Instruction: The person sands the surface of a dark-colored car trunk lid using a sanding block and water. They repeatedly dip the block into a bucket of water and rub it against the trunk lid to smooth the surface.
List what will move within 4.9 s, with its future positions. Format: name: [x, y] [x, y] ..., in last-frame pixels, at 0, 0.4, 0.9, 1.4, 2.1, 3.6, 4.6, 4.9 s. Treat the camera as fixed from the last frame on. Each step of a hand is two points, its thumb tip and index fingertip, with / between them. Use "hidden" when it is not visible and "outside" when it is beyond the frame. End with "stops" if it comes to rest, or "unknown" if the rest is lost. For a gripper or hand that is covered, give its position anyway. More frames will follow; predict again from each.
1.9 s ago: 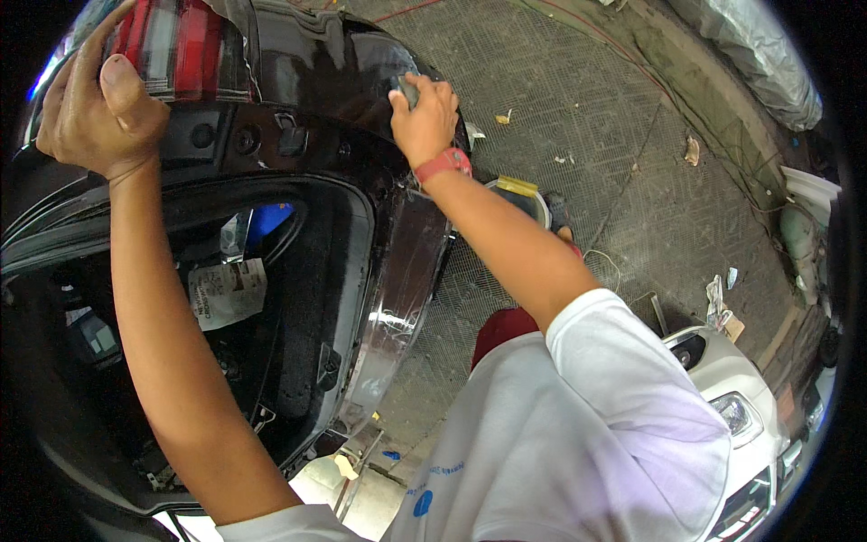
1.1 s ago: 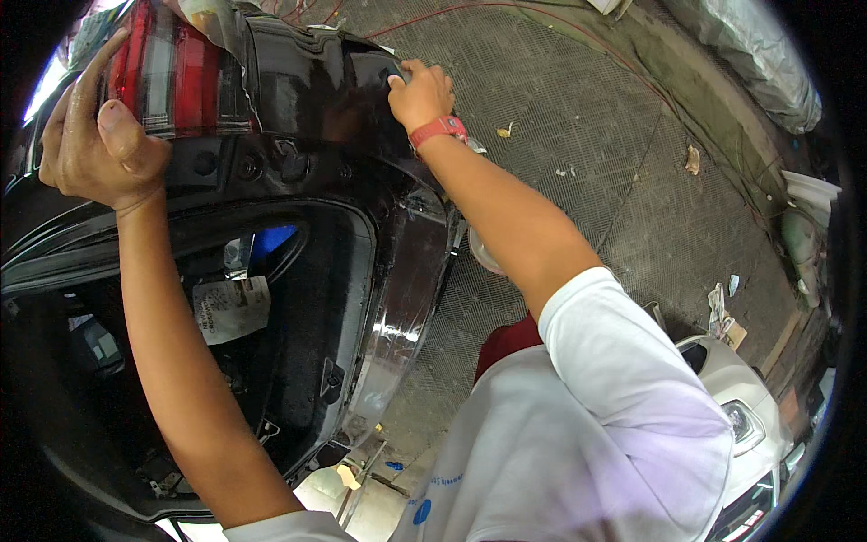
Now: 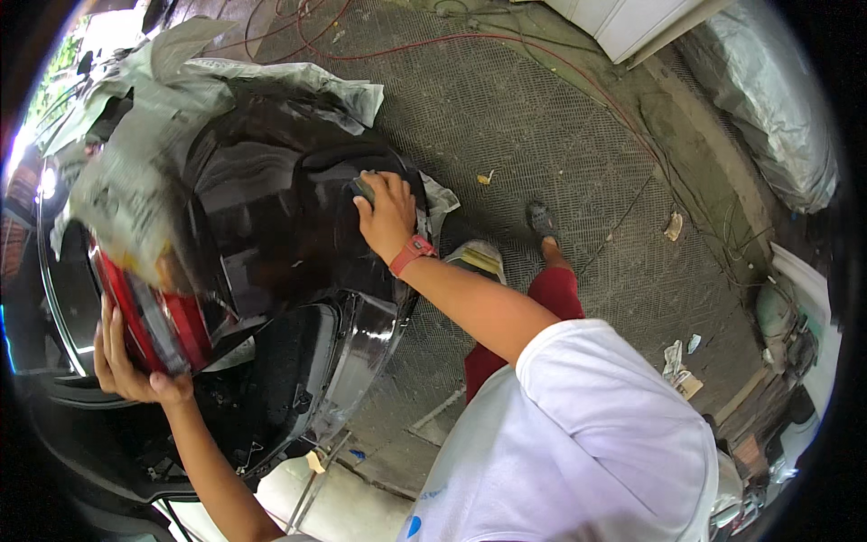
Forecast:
sanding block wrapped in dark sandpaper: [364, 188] [381, 242] [524, 257] [525, 236] [467, 252] [475, 194] [461, 184] [460, 181]
left hand: [149, 369]/[111, 304] [148, 351]/[113, 306] [376, 300]/[326, 281] [386, 203]/[340, 193] [386, 257]/[359, 259] [383, 213]/[341, 202] [358, 223]/[309, 219] [382, 235]/[343, 232]
right hand: [358, 214]/[364, 187] [388, 258]/[381, 234] [516, 253]/[517, 239] [513, 229]/[513, 225] [460, 247]/[461, 252] [473, 193]/[473, 188] [462, 186]/[459, 184] [461, 185]/[456, 178]

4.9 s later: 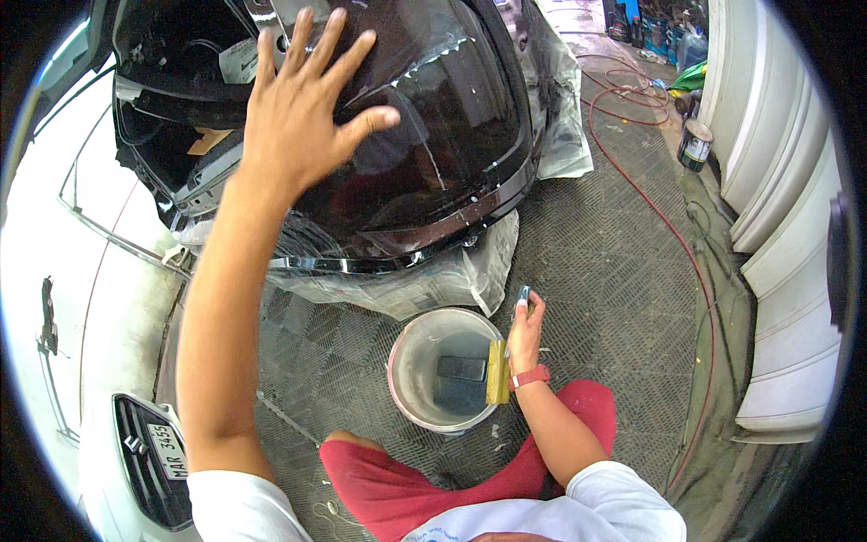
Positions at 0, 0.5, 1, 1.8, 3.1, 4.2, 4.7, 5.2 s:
sanding block wrapped in dark sandpaper: [524, 299] [441, 361] [456, 383] [374, 48] [391, 18] [381, 61] [394, 15] [397, 28]
left hand: [396, 116]/[381, 39] [433, 340]/[432, 341] [476, 387]/[470, 381] [386, 71]/[392, 21] [392, 41]/outside [382, 77]/[404, 31] [389, 39]/outside [394, 55]/[420, 12]
right hand: [520, 302]/[526, 295] [442, 352]/[444, 338] [472, 339]/[471, 328] [462, 351]/[473, 332] stops

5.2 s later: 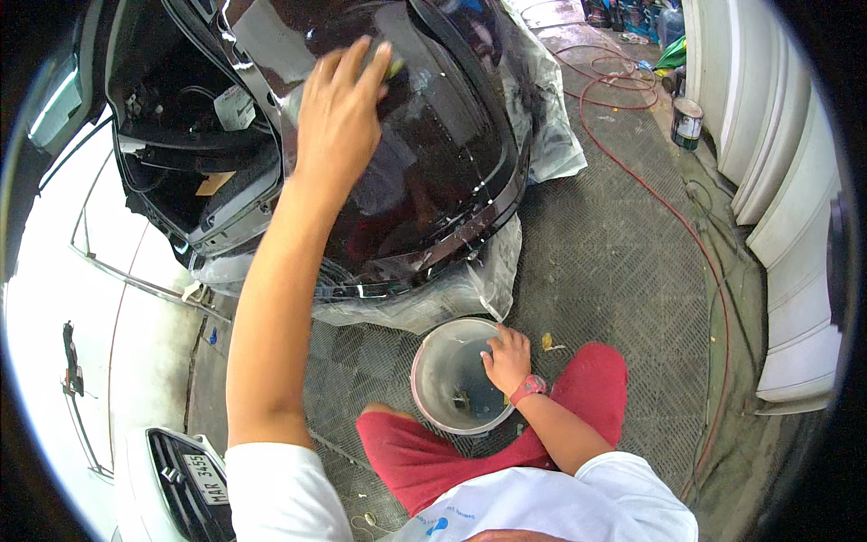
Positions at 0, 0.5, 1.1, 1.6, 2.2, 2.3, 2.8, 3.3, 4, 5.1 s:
sanding block wrapped in dark sandpaper: [375, 70] [400, 56] [379, 101] [342, 74] [315, 158] [307, 129] [296, 100] [304, 131] [317, 170] [332, 123]
left hand: [376, 96]/[393, 53] [395, 82]/[412, 43] [371, 119]/[389, 73] [345, 106]/[359, 61] [315, 175]/[323, 133] [307, 158]/[318, 114] [295, 136]/[306, 93] [301, 154]/[310, 112] [313, 183]/[325, 143] [326, 141]/[341, 97]

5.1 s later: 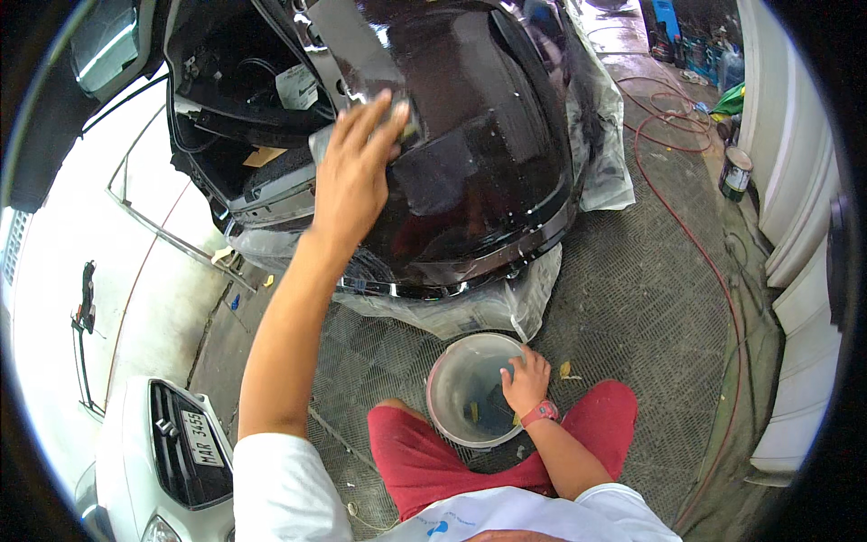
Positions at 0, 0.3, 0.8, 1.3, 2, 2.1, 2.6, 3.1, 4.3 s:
sanding block wrapped in dark sandpaper: [392, 125] [411, 68] [427, 99] [449, 116] [450, 331] [464, 361] [467, 379] [470, 366] [471, 380]
left hand: [383, 141]/[405, 100] [411, 99]/[433, 59] [420, 120]/[444, 78] [445, 127]/[471, 89] [444, 327]/[453, 317] [444, 348]/[464, 346] [433, 366]/[462, 358] [449, 364]/[482, 364] [468, 372]/[493, 368]
right hand: [503, 373]/[512, 363] [501, 375]/[509, 364] [502, 373]/[511, 364] [503, 371]/[512, 361] [490, 347]/[499, 333] [474, 353]/[485, 337] [475, 371]/[477, 352] [479, 359]/[485, 343] [467, 362]/[466, 349]

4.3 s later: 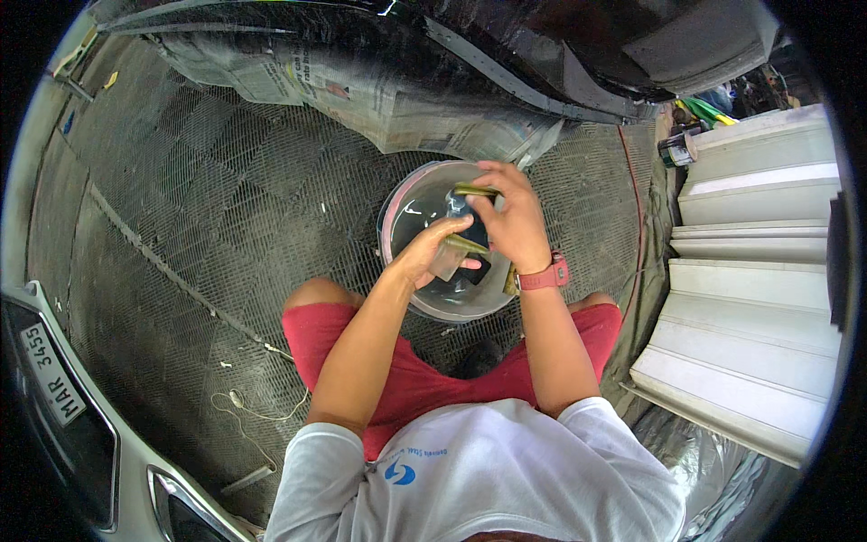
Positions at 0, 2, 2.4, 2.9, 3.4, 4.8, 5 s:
sanding block wrapped in dark sandpaper: [463, 225] [407, 198] [667, 118] hidden hidden hidden hidden
left hand: [462, 214]/[477, 212] [417, 202]/[427, 203] [628, 142]/[688, 119] unknown
right hand: [474, 200]/[475, 182] [410, 216]/[416, 214] [463, 230]/[476, 212] [465, 224]/[476, 210] [459, 227]/[472, 210] stops

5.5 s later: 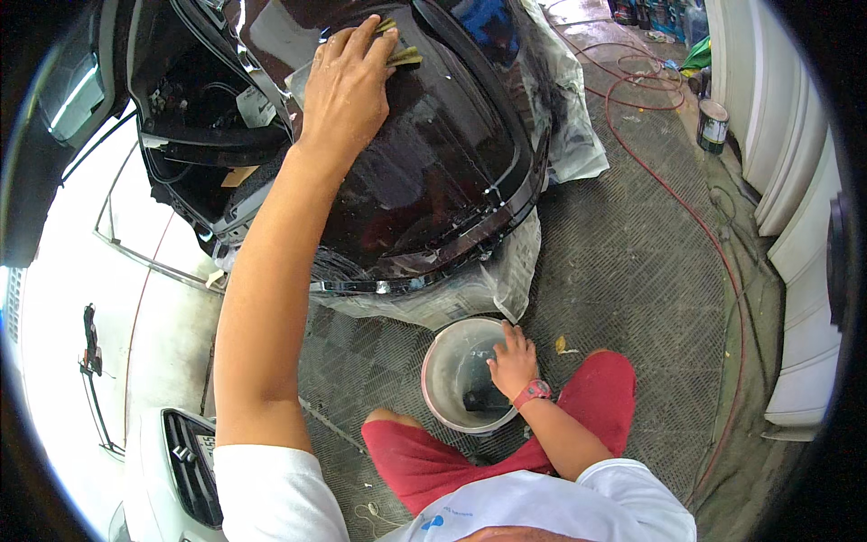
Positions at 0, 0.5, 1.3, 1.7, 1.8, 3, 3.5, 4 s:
sanding block wrapped in dark sandpaper: [386, 47] [382, 55] [377, 63] [359, 77] [355, 53] [314, 89] [310, 107] [340, 120]
left hand: [381, 67]/[393, 31] [377, 75]/[390, 40] [371, 79]/[381, 41] [348, 97]/[363, 56] [345, 77]/[360, 36] [304, 121]/[317, 82] [302, 129]/[314, 92] [335, 144]/[340, 107]

